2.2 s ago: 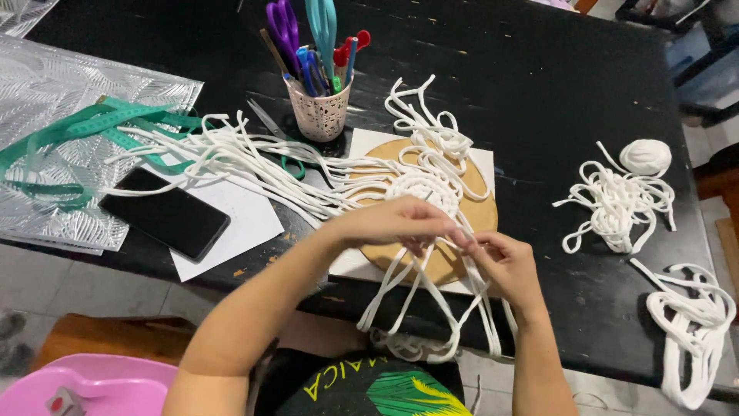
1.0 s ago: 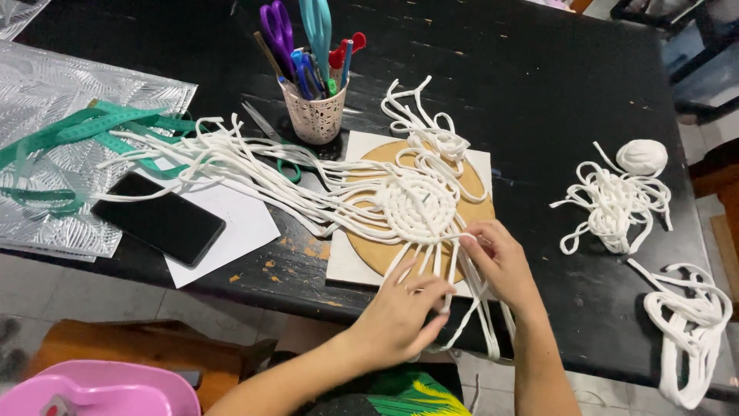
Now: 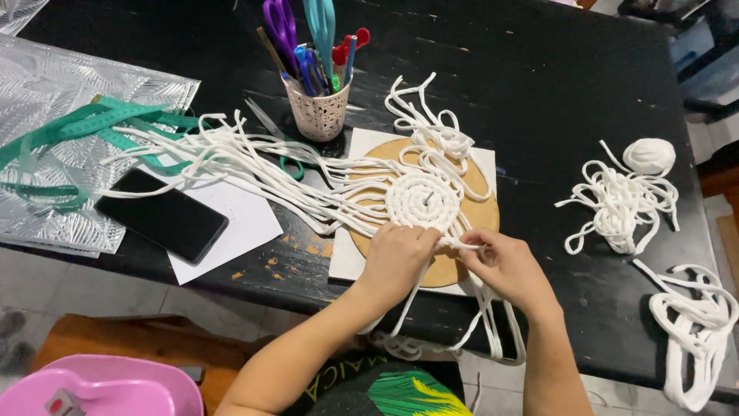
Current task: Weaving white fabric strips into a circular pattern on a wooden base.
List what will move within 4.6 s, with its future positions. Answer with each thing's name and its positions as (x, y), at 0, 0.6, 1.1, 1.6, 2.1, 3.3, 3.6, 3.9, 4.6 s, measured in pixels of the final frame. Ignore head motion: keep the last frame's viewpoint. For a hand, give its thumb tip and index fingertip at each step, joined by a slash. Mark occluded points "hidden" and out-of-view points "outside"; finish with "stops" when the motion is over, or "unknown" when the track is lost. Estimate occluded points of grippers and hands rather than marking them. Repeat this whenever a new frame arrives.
left hand: (435, 250)/(432, 241) (431, 251)/(428, 257) (428, 285)/(429, 276) (463, 225)/(465, 216) (451, 238)/(449, 230) (458, 345)/(436, 348) (453, 280)/(442, 264) (448, 240)/(445, 232) (441, 257)/(435, 257)
right hand: (462, 254)/(461, 242) (451, 242)/(453, 233) (449, 238)/(453, 230) (460, 236)/(472, 219) (458, 240)/(457, 231) (461, 238)/(463, 232) (456, 241)/(462, 229) (463, 238)/(464, 216) (454, 234)/(458, 223)

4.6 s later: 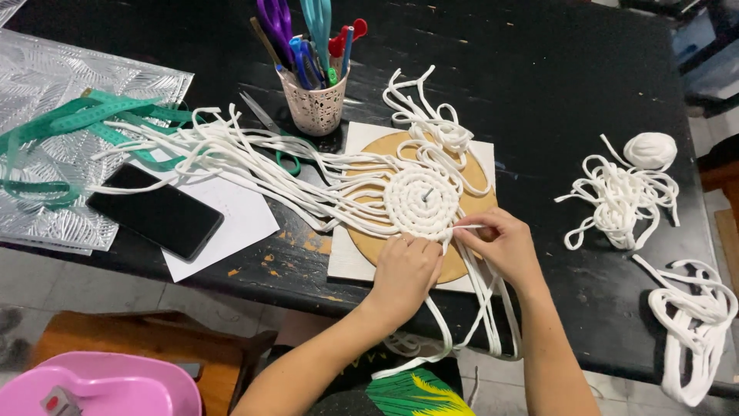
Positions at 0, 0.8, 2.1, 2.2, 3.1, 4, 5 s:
left hand: (440, 256)/(433, 256) (437, 240)/(431, 229) (446, 247)/(445, 249) (443, 249)/(442, 253) (348, 292)/(347, 266) (385, 293)/(350, 260) (315, 217)/(312, 162)
right hand: (453, 233)/(457, 222) (448, 241)/(454, 237) (452, 234)/(453, 226) (452, 233)/(453, 223) (450, 232)/(407, 184) (425, 238)/(430, 180) (436, 252)/(445, 239)

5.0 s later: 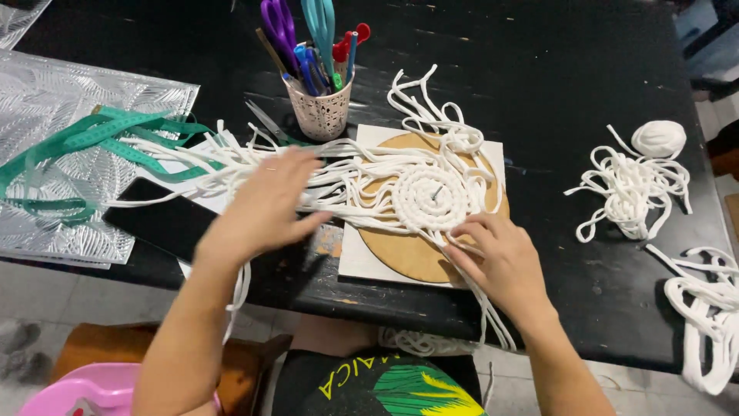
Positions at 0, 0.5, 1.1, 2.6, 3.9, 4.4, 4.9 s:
single long white fabric strip: hidden hidden hidden hidden (510, 284) (428, 308) (354, 341)
left hand: (326, 220)/(320, 165) (425, 242)/(428, 176) (418, 247)/(420, 176) (410, 225)/(424, 191) (504, 305)/(512, 282) (277, 306)/(278, 336) (4, 403)/(24, 398)
right hand: (448, 249)/(455, 236) (446, 245)/(453, 241) (445, 256)/(459, 239) (477, 269)/(483, 266) (513, 288)/(510, 284) (579, 305)/(571, 313) (625, 284)/(611, 296)

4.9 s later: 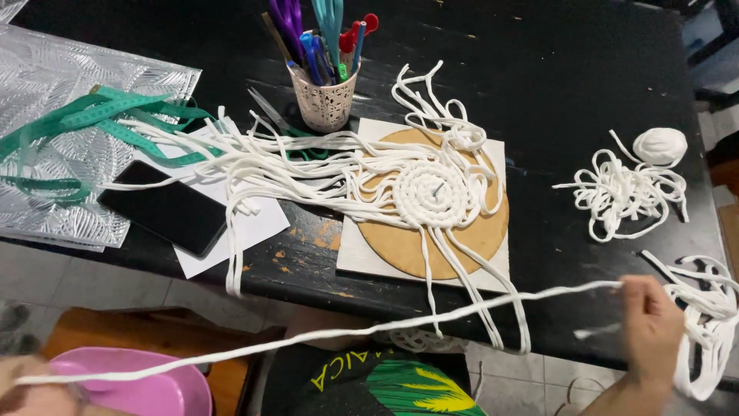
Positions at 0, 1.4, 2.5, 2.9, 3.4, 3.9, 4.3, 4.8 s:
single long white fabric strip: (346, 333) (425, 283) (420, 289) (439, 273) (391, 295) (346, 334) (361, 355) (420, 307)
left hand: outside/(11, 377) (404, 280)/(413, 258) (412, 262)/(416, 232) (435, 271)/(443, 255) (309, 243)/(310, 249) (141, 368)/(146, 355) (221, 358)/(216, 366) (419, 312)/(419, 334)
right hand: (618, 286)/(603, 297) (444, 295)/(456, 280) (428, 299)/(430, 297) (446, 275)/(447, 278) (442, 312)/(426, 313) (510, 301)/(492, 300) (500, 325)/(503, 317) (428, 300)/(427, 300)

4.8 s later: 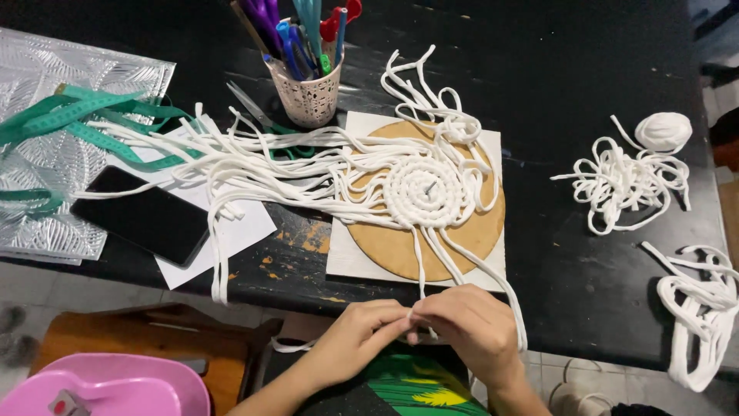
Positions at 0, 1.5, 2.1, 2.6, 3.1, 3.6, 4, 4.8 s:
single long white fabric strip: (412, 315) (394, 276) (381, 277) (390, 287) (390, 286) (389, 284) (386, 286) (375, 289)
left hand: (411, 321)/(412, 342) (424, 241)/(419, 256) (444, 244)/(435, 258) (425, 257)/(425, 269) (429, 248)/(419, 268) (427, 243)/(430, 261) (427, 245)/(428, 261) (437, 246)/(432, 262)
right hand: (420, 310)/(419, 309) (434, 272)/(440, 269) (433, 235)/(441, 234) (430, 254)/(424, 244) (437, 255)/(438, 242) (437, 255)/(434, 242) (440, 245)/(437, 231) (461, 228)/(444, 224)

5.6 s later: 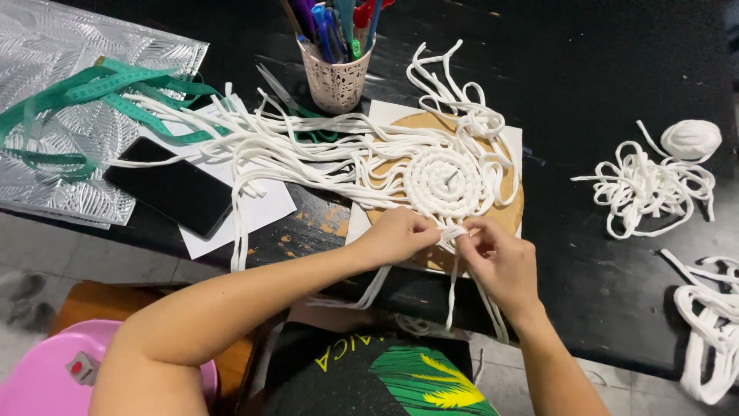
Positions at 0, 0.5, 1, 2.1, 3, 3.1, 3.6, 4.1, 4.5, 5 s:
single long white fabric strip: (379, 281) (412, 268) (535, 300) (448, 245) (425, 268) (428, 267) (425, 273) (422, 273) (428, 268) (396, 285)
left hand: (439, 234)/(432, 250) (463, 241)/(451, 249) (456, 230)/(459, 246) (429, 245)/(437, 252) (451, 238)/(458, 248) (450, 236)/(452, 248) (449, 239)/(453, 239) (449, 237)/(451, 231) (414, 305)/(401, 295) (456, 234)/(456, 225)
right hand: (461, 236)/(464, 231) (445, 249)/(452, 245) outside/(597, 360) (501, 260)/(496, 262) (419, 274)/(407, 291) (416, 284)/(407, 303) (455, 250)/(463, 227) (453, 241)/(462, 237) (462, 240)/(461, 233) (461, 236)/(463, 231)

